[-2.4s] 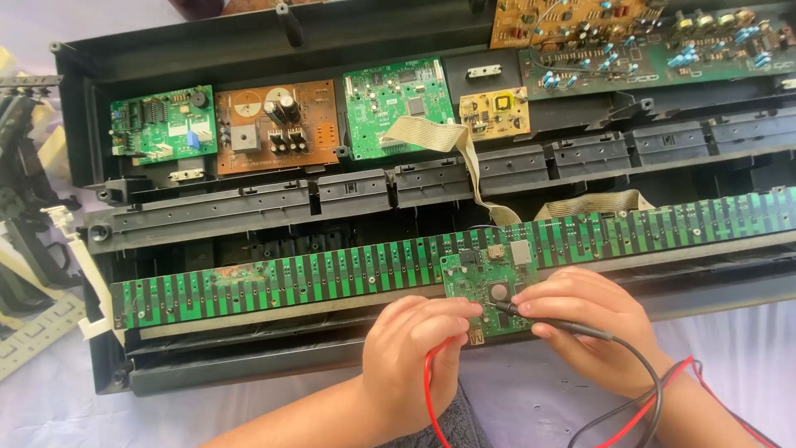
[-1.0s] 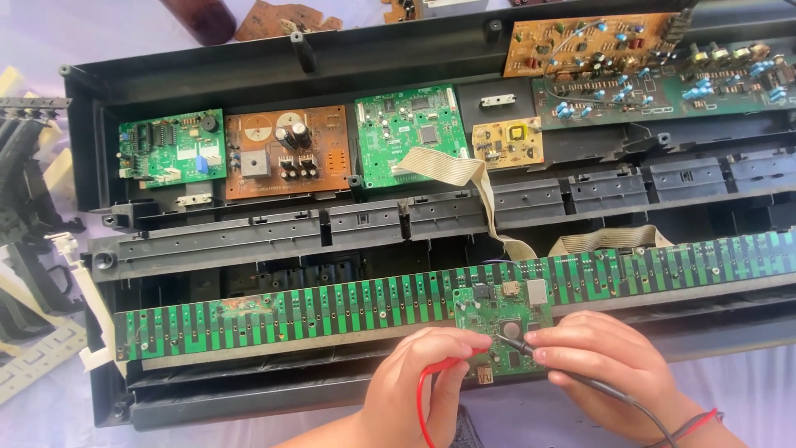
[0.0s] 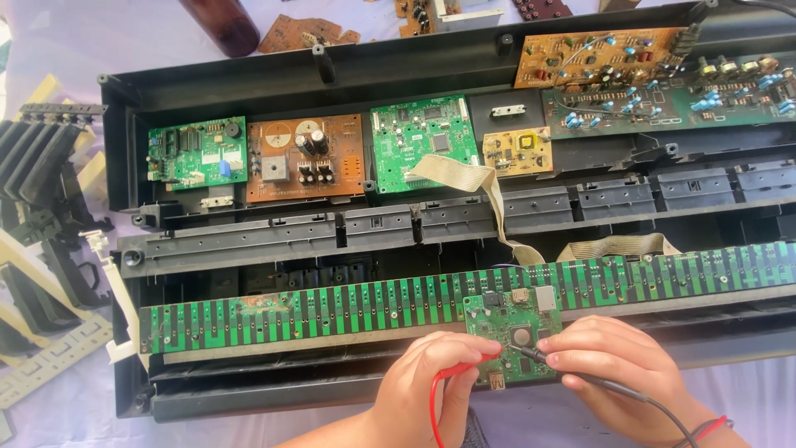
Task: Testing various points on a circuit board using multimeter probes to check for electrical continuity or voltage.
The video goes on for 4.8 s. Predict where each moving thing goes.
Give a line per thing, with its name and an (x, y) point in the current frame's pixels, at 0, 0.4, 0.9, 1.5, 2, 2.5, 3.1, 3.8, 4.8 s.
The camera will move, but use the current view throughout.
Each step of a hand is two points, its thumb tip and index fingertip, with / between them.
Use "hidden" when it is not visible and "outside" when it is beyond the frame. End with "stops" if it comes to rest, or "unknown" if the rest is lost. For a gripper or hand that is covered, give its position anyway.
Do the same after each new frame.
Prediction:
black multimeter probe: (572, 371) (565, 379) (550, 381) (550, 385) (549, 384) (553, 383) stops
right hand: (567, 379)/(549, 362) (560, 387)/(544, 373) (542, 399)/(536, 380) (543, 403)/(539, 380) (548, 401)/(537, 380) (547, 391)/(540, 371) (544, 397)/(541, 378) (544, 398)/(541, 379) (552, 392)/(541, 375)

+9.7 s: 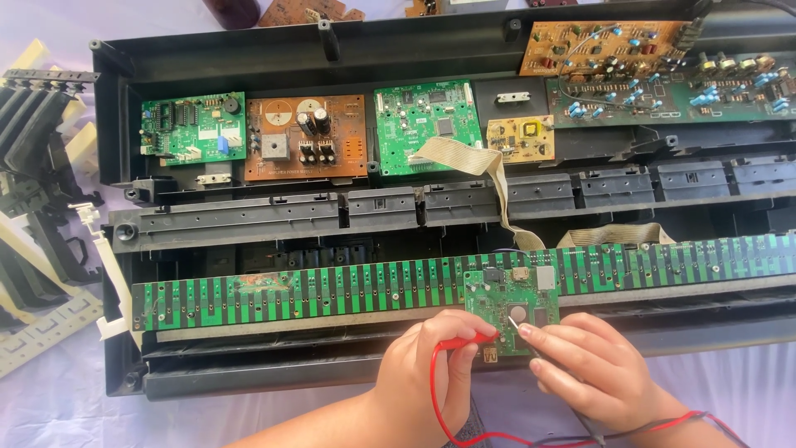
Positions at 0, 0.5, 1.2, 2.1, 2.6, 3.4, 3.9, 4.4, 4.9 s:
black multimeter probe: (551, 373) (544, 375) (543, 377) (545, 379) (541, 377) (546, 375) (569, 362) (620, 323) (659, 338)
right hand: (540, 380)/(538, 366) (530, 372)/(531, 366) (533, 389)/(531, 369) (532, 389)/(531, 370) (524, 379)/(527, 367) (534, 384)/(532, 362) (562, 367)/(557, 346) (603, 320)/(602, 319) (666, 322)/(626, 328)

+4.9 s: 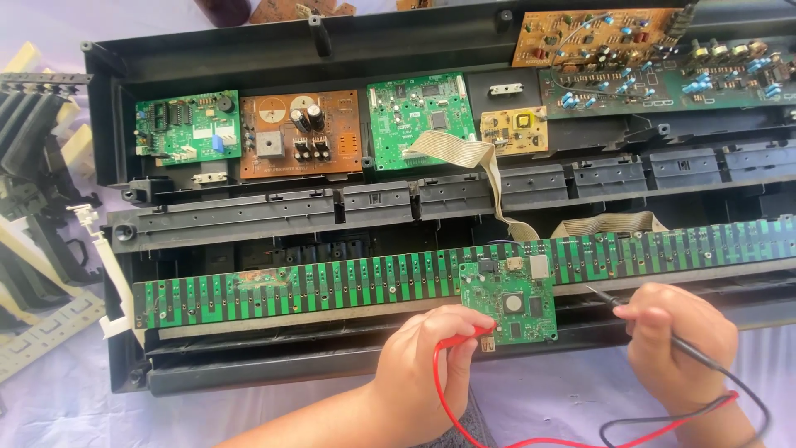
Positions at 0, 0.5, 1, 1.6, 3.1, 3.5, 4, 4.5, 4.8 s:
red multimeter probe: (469, 335) (453, 319) (464, 288) (452, 273) (450, 282) (449, 280) (458, 284) (443, 293) (446, 277)
black multimeter probe: (650, 326) (636, 307) (553, 285) (537, 294) (537, 293) (541, 297) (537, 300) (546, 289) (540, 297)
left hand: (466, 336)/(468, 332) (449, 321)/(462, 306) (466, 295)/(468, 294) (453, 276)/(455, 269) (453, 281)/(458, 277) (449, 279)/(453, 275) (459, 283)/(459, 277) (446, 287)/(448, 285) (446, 276)/(453, 268)
right hand: (657, 310)/(619, 317) (636, 319)/(620, 302) (527, 286)/(519, 295) (507, 300)/(504, 292) (512, 294)/(510, 292) (518, 303)/(512, 297) (513, 304)/(506, 297) (529, 295)/(517, 288) (516, 298)/(511, 291)

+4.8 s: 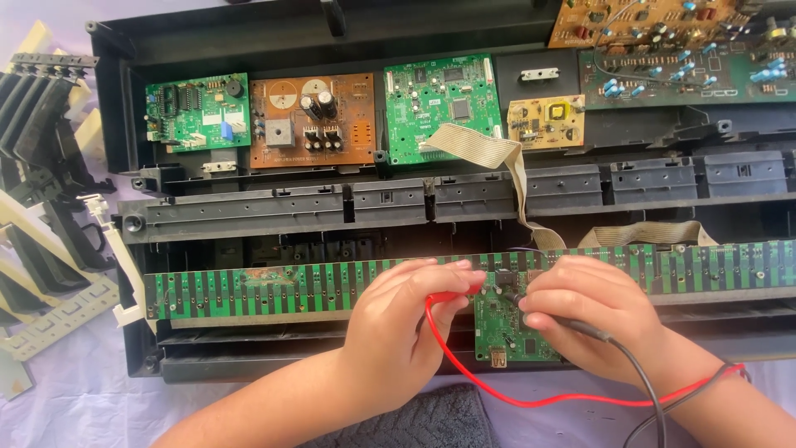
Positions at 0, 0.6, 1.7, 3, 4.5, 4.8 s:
red multimeter probe: (455, 294) (468, 305) (468, 312) (470, 317) (474, 319) (476, 318)
black multimeter probe: (560, 319) (565, 306) (574, 293) (577, 286) (572, 306) (574, 306)
left hand: (455, 291)/(463, 285) (470, 307)/(469, 304) (466, 308)/(471, 309) (463, 309)/(473, 315) stops
right hand: (532, 318)/(527, 308) (540, 307)/(531, 298) (551, 292)/(542, 291) (554, 280)/(547, 284) (543, 304)/(540, 297) (548, 299)/(548, 302)

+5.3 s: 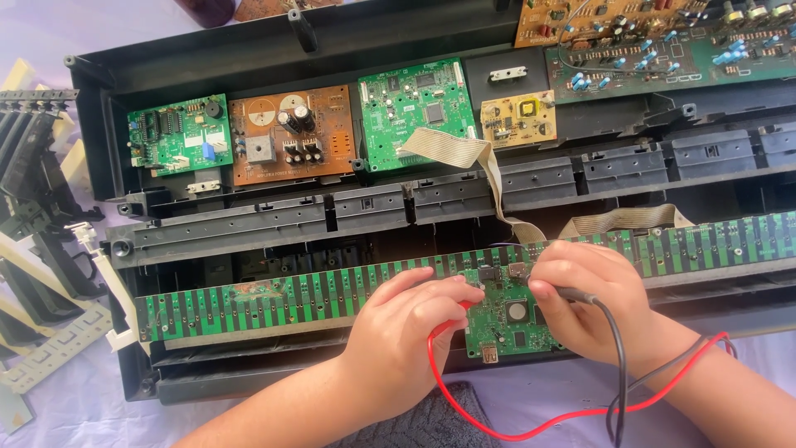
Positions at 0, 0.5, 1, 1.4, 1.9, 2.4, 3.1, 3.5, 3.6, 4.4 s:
black multimeter probe: (561, 291) (564, 286) (557, 293) (568, 285) (552, 295) (575, 290) (562, 281) (562, 284) (563, 280) (568, 275)
right hand: (540, 283)/(538, 288) (545, 279)/(542, 286) (532, 286)/(536, 290) (550, 283)/(539, 278) (529, 295)/(528, 287) (556, 285)/(545, 283) (545, 277)/(535, 278) (544, 280)/(534, 280) (548, 275)/(537, 277) (552, 275)/(539, 275)

